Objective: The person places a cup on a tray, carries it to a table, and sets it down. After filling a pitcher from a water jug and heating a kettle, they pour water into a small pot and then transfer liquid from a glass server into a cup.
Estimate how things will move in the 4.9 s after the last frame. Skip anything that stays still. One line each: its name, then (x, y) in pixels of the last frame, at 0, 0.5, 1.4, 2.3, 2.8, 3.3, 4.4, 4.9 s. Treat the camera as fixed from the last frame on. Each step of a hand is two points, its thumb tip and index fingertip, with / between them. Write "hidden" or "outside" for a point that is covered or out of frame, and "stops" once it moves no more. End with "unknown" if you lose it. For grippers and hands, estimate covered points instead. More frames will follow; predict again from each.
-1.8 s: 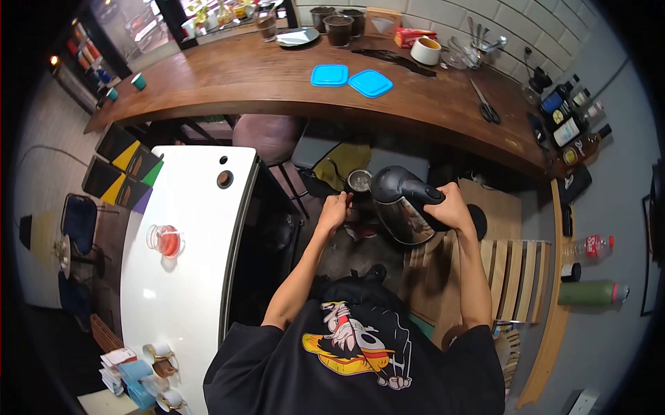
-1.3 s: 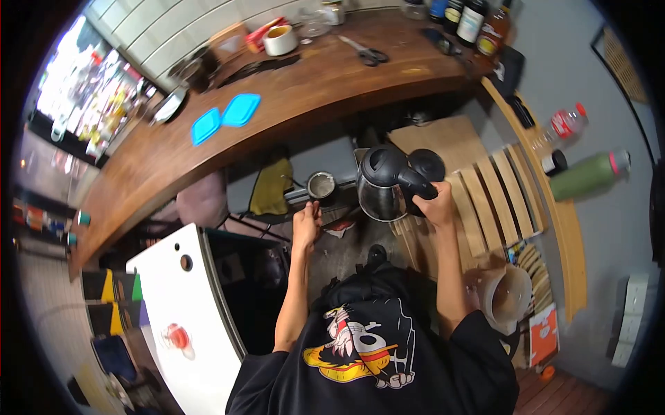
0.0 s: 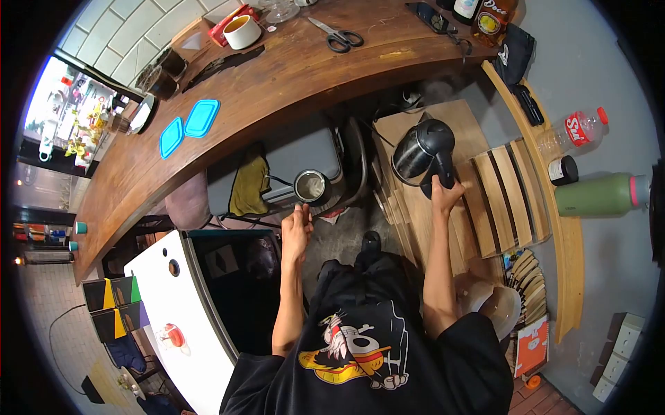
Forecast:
small black gooseneck pot: (312, 188) (284, 198) (165, 298) (163, 305) (164, 304) (157, 309) (159, 302) (160, 303)
black pot lid with brown knob: (173, 268) (173, 268) (173, 268) (157, 300) (161, 299) (155, 305) (156, 297) (156, 298)
glass server with red liquid: (173, 335) (173, 335) (173, 335) (173, 335) (173, 335) (173, 335) (179, 337) (187, 341)
left hand: (298, 203)/(311, 212) (271, 213)/(288, 226) (166, 309)/(179, 314) (169, 313)/(182, 314) (169, 310)/(180, 308) (179, 331)/(184, 327) (176, 338)/(167, 342) (186, 342)/(175, 350)
right hand: (436, 173)/(438, 174) (438, 171)/(458, 164) (175, 267)/(172, 260) (158, 303)/(150, 295) (163, 305)/(155, 297) (169, 322)/(155, 300) (169, 299)/(148, 295) (169, 297)/(147, 297)

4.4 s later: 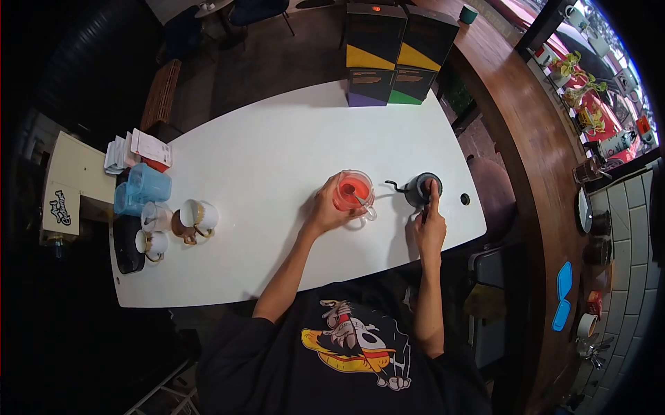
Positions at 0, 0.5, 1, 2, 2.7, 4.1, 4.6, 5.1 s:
small black gooseneck pot: (421, 190) (420, 191) (418, 188) (405, 167) (406, 164) (412, 178) (424, 172) (425, 175)
black pot lid with brown knob: (428, 186) (427, 186) (427, 180) (407, 165) (408, 161) (417, 169) (429, 166) (429, 165)
glass server with red liquid: (352, 193) (349, 211) (350, 210) (350, 210) (349, 209) (348, 205) (336, 191) (336, 195)
left hand: (365, 209)/(346, 171) (359, 228)/(334, 187) (364, 225)/(330, 196) (361, 224)/(334, 195) (363, 226)/(335, 195) (360, 222)/(331, 189) (353, 204)/(315, 177) (310, 250)/(309, 244)
right hand: (424, 212)/(438, 180) (424, 209)/(436, 177) (430, 205)/(435, 172) (424, 190)/(411, 159) (428, 187)/(412, 158) (422, 192)/(435, 158) (429, 189)/(445, 160) (434, 197)/(435, 196)

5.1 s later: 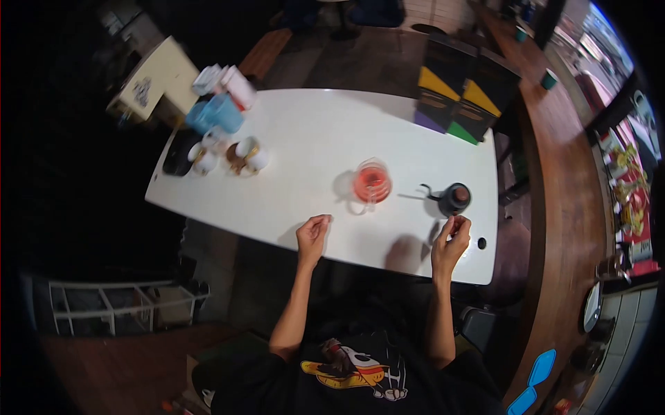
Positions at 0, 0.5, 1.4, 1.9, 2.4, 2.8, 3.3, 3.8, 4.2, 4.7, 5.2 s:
round dark brown tray: (224, 385) (224, 385) (227, 386) (223, 372) (192, 328) (158, 276) (132, 226) (141, 170) (157, 136) (178, 104) (209, 80)
plain white mug: (213, 400) (213, 400) (213, 400) (209, 389) (170, 338) (135, 281) (111, 224) (122, 164) (139, 126) (163, 93) (196, 65)
left hand: (326, 218)/(328, 214) (229, 330)/(237, 321) (268, 411)/(270, 402) (255, 407)/(255, 397) (187, 369)/(186, 356) (138, 302)/(143, 296) (110, 239)/(115, 236) (125, 172)/(130, 175) (144, 130)/(150, 131) (169, 94)/(174, 96) (202, 66)/(208, 68)
right hand: (448, 217)/(450, 218) (260, 300)/(271, 304) (225, 372)/(227, 367) (210, 348)/(216, 344) (178, 288)/(186, 290) (156, 240)/(162, 243) (141, 201)/(145, 205) (147, 154)/(149, 162) (166, 132)/(167, 137) (184, 107)/(184, 112) (211, 86)/(208, 91)

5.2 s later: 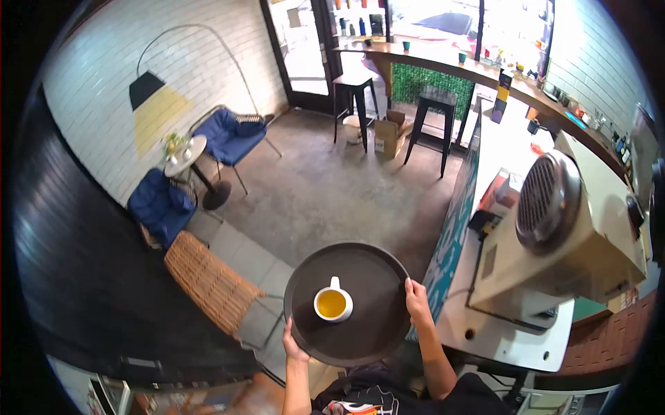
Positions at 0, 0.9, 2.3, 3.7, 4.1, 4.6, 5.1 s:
round dark brown tray: (348, 304) (329, 157) (322, 100) (336, 134) (340, 133) (339, 131) (330, 123)
plain white mug: (332, 304) (319, 155) (318, 97) (365, 127) (365, 121) (363, 118) (345, 108)
left hand: (289, 317)/(302, 306) (290, 156)/(299, 164) (300, 102)/(305, 107) (317, 135)/(322, 143) (321, 136)/(326, 143) (321, 133)/(326, 140) (311, 123)/(317, 131)
right hand: (408, 275)/(408, 289) (371, 150)/(370, 156) (322, 87)/(326, 90) (360, 122)/(362, 124) (359, 119)/(360, 120) (358, 114)/(359, 117) (346, 101)/(346, 103)

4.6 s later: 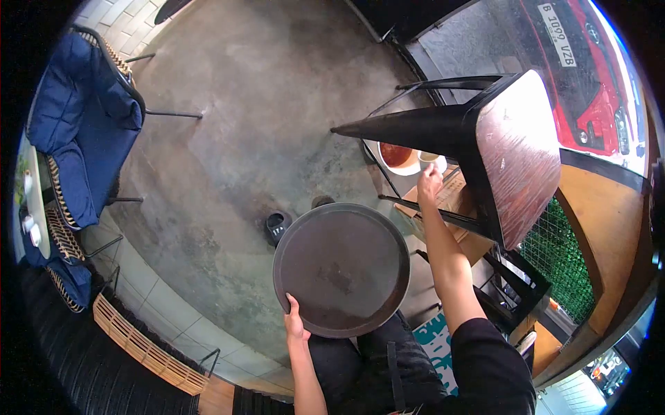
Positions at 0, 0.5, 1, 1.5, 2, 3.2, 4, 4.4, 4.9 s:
round dark brown tray: (341, 270) (329, 265) (394, 334) outside outside outside outside outside outside
plain white mug: (432, 161) (416, 217) (419, 376) outside outside outside outside outside outside
left hand: (289, 293)/(297, 286) (265, 284)/(279, 274) (322, 331)/(328, 302) outside/(412, 400) outside outside outside outside outside
right hand: (430, 163)/(426, 168) (430, 235)/(423, 248) (424, 388)/(407, 393) outside outside outside outside outside outside

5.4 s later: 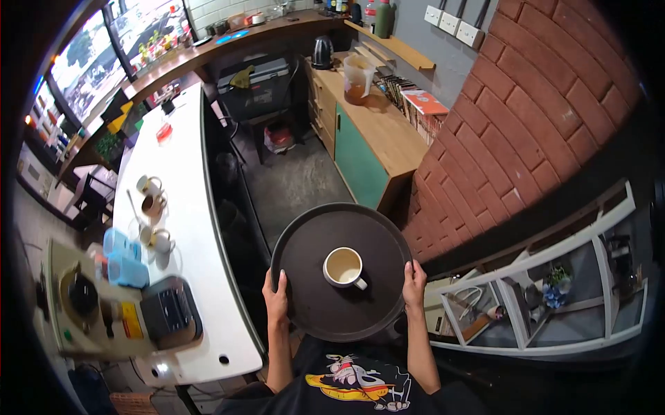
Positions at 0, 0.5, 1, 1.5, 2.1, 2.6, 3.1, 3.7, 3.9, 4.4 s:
round dark brown tray: (342, 272) (354, 179) (368, 146) (383, 131) (383, 128) (383, 128) (383, 128) hidden hidden hidden
plain white mug: (343, 267) (354, 172) (370, 143) (383, 131) (387, 129) (348, 107) (202, 142) (174, 200) (167, 205) (166, 206)
left hand: (283, 269)/(283, 262) (314, 174)/(308, 171) (335, 136)/(332, 136) (349, 125)/(348, 132) (351, 122)/(350, 132) (300, 126)/(305, 130) (202, 159)/(200, 160) (176, 203)/(171, 215) (174, 207)/(172, 220) (172, 194)/(172, 216)
right hand: (410, 260)/(406, 262) (402, 176)/(403, 183) (405, 153)/(408, 156) (415, 136)/(418, 133) (391, 134)/(387, 138) (349, 115)/(346, 120) (214, 137)/(219, 144) (178, 186)/(187, 190) (175, 192)/(180, 194) (171, 173)/(171, 176)

